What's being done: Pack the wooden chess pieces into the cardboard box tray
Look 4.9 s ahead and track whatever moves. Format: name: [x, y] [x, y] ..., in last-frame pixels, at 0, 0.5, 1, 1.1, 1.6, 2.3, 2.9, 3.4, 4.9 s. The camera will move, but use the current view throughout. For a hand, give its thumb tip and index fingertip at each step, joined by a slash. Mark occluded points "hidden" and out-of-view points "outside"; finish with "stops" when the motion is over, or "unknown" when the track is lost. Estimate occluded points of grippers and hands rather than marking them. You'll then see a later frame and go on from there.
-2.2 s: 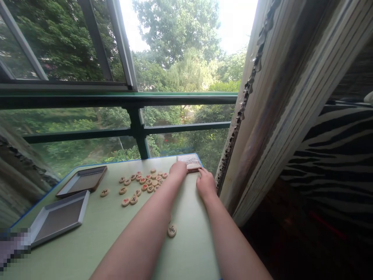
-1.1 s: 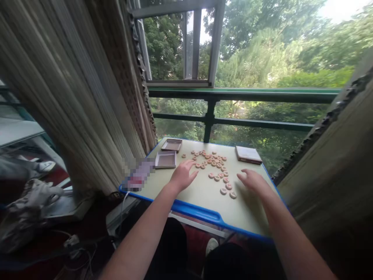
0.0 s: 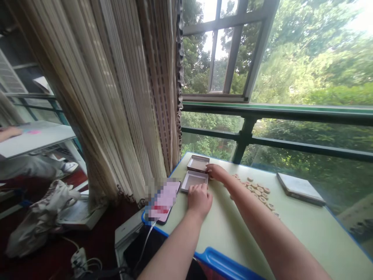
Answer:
brown cardboard box tray: [198, 163] [224, 178] [232, 232] [236, 235] [240, 243] [240, 243] [240, 243] [242, 243] [242, 245]
round wooden chess piece: hidden hidden [259, 221] [259, 221] [259, 221] [259, 221] [259, 221] [258, 217] [254, 214]
left hand: [207, 193]/[207, 190] [204, 193]/[209, 182] [215, 206]/[219, 204] [216, 209]/[220, 205] [220, 212]/[226, 209] [233, 185]/[237, 185] [236, 205]/[231, 205] [230, 214]/[229, 213] [238, 218]/[234, 216]
right hand: [210, 173]/[204, 172] [241, 190]/[236, 189] [282, 257]/[264, 243] [285, 253]/[276, 239] [278, 227]/[268, 219] [270, 215]/[266, 211] [272, 220]/[265, 213] [257, 218]/[255, 213] [265, 217]/[262, 214]

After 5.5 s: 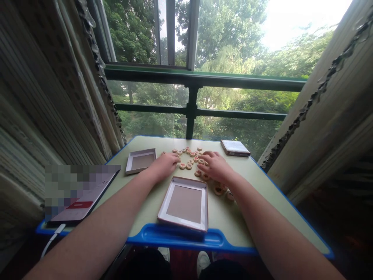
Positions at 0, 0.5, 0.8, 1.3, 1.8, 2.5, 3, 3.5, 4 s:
left hand: [178, 162]/[182, 163] [180, 158]/[180, 152] [183, 158]/[184, 155] [175, 157]/[172, 158] [174, 159]/[183, 157] [174, 160]/[181, 160] stops
right hand: [198, 165]/[198, 158] [205, 159]/[204, 154] [202, 158]/[202, 153] [196, 164]/[193, 165] [200, 167]/[192, 165] [197, 149]/[195, 150] [202, 158]/[198, 156] [201, 154]/[198, 152] [204, 154]/[199, 152]

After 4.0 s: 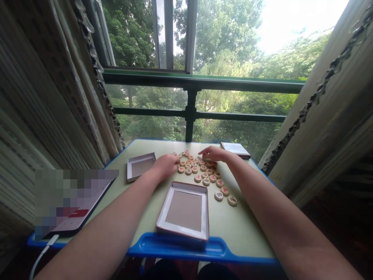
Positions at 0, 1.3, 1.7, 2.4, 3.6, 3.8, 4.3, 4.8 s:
brown cardboard box tray: [184, 211] [184, 211] [184, 211] [184, 211] [190, 211] [193, 214] [195, 209] [196, 215]
round wooden chess piece: [198, 178] [198, 178] [198, 178] [198, 178] [198, 178] [196, 179] [181, 185] [178, 200]
left hand: [175, 164]/[180, 166] [175, 164]/[180, 166] [176, 164]/[180, 166] [174, 163]/[180, 164] [177, 190]/[176, 188] [179, 191]/[177, 189] stops
right hand: [203, 158]/[198, 155] [207, 163]/[203, 163] [211, 161]/[206, 157] [210, 155]/[206, 154] [196, 173]/[196, 171] [196, 173]/[196, 170] [182, 184]/[184, 183] [181, 198]/[177, 195]

